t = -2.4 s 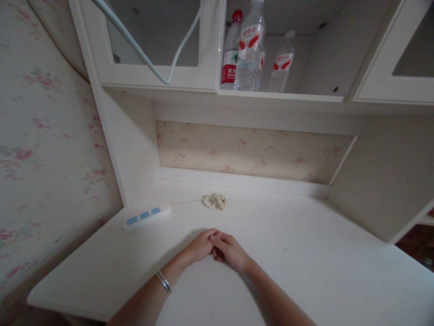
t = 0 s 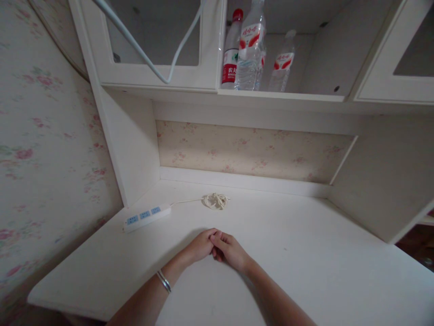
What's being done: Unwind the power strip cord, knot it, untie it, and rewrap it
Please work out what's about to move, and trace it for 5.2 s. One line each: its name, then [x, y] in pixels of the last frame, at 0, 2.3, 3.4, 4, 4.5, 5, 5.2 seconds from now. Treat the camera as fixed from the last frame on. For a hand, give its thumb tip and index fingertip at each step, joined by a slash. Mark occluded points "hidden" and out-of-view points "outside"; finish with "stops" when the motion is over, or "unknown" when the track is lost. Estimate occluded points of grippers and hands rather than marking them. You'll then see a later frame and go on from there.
white power strip cord: [214, 202] [211, 212] [213, 219] [210, 223] [210, 222] [213, 227] [213, 230]
left hand: [223, 231]/[223, 244] [217, 228]/[219, 230] [211, 223]/[206, 219] [212, 229]/[206, 206] [211, 226]/[205, 223] [214, 234]/[213, 227] [211, 235]/[212, 231]
right hand: [213, 235]/[214, 250] [218, 209]/[221, 212] [227, 223]/[228, 216] [225, 225]/[225, 219] [223, 226]/[220, 221] [224, 237]/[218, 223] [223, 243]/[217, 231]

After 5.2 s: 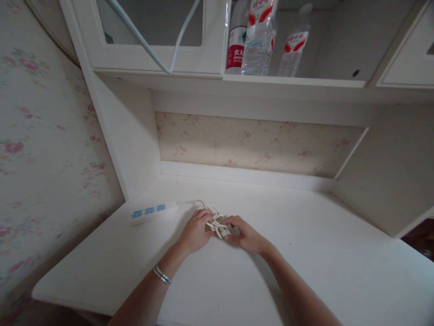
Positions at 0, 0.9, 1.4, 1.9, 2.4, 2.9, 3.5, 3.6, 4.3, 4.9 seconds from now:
white power strip cord: [217, 225] [216, 219] [215, 214] stops
left hand: [215, 231]/[216, 226] [212, 227]/[217, 229] [207, 224]/[213, 224] [215, 224]/[217, 224] [211, 214]/[214, 213] [211, 211]/[211, 216] [213, 212]/[214, 214] [213, 212]/[215, 215] [215, 218]/[216, 215] [213, 214]/[214, 205]
right hand: [227, 239]/[221, 226] [227, 237]/[219, 229] [224, 232]/[221, 229] [227, 226]/[225, 227] [231, 218]/[230, 217] [237, 212]/[237, 210] [224, 227]/[218, 220] [224, 226]/[219, 220] [226, 224]/[222, 221] [227, 223]/[223, 218]

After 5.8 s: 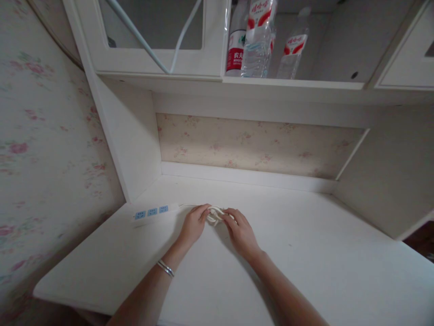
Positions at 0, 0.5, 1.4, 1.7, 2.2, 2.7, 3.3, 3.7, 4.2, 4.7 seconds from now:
white power strip cord: [215, 216] [216, 216] [222, 220] [222, 220] [218, 226] [213, 221] [212, 228] stops
left hand: [208, 210]/[212, 206] [210, 211]/[212, 208] [218, 221]/[215, 230] [219, 222]/[217, 223] [217, 219]/[220, 217] [210, 212]/[210, 211] [211, 213]/[215, 210] [216, 216]/[218, 214] [218, 219]/[220, 216] [213, 213]/[214, 212]
right hand: [228, 224]/[220, 216] [226, 223]/[221, 216] [242, 208]/[237, 208] [236, 212]/[231, 209] [227, 220]/[223, 217] [221, 230]/[221, 220] [227, 222]/[223, 216] [225, 224]/[220, 217] [223, 227]/[220, 215] [225, 225]/[224, 217]

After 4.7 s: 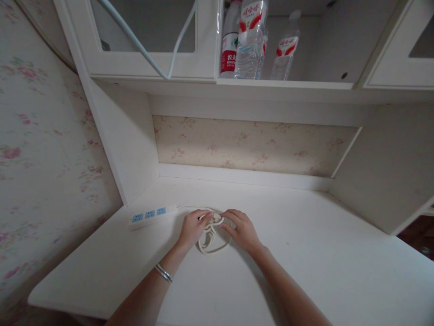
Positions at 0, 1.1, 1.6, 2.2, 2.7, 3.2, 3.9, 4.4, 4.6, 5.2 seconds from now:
white power strip cord: [211, 230] [214, 228] [214, 228] [215, 221] [218, 221] [217, 221] [215, 224] stops
left hand: [211, 213]/[212, 212] [212, 219]/[217, 213] [212, 218]/[217, 212] [212, 217]/[215, 210] [217, 220]/[216, 215] [215, 219]/[214, 223] [213, 213]/[216, 221] [215, 218]/[216, 219] stops
right hand: [223, 225]/[222, 217] [235, 210]/[230, 207] [225, 225]/[222, 216] [220, 228]/[214, 226] [230, 213]/[226, 217] [250, 205]/[247, 208] [240, 217]/[233, 214] [219, 225]/[220, 222] [220, 225]/[220, 225] [224, 220]/[222, 218]

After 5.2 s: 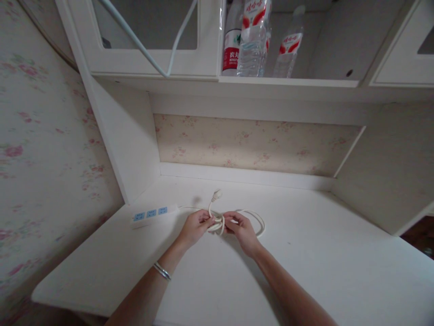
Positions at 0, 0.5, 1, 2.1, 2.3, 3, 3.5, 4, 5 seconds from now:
left hand: [217, 219]/[216, 220] [218, 220]/[217, 221] [212, 210]/[216, 218] [210, 213]/[212, 216] [207, 211]/[209, 214] [208, 211]/[210, 214] [209, 213]/[211, 212] [213, 230]/[217, 233] [224, 222]/[228, 225]
right hand: [226, 219]/[224, 217] [222, 223]/[222, 218] [226, 220]/[222, 219] [227, 217]/[226, 229] [232, 214]/[228, 224] [244, 205]/[238, 210] [242, 205]/[239, 209] [248, 203]/[248, 206] [232, 209]/[231, 211]

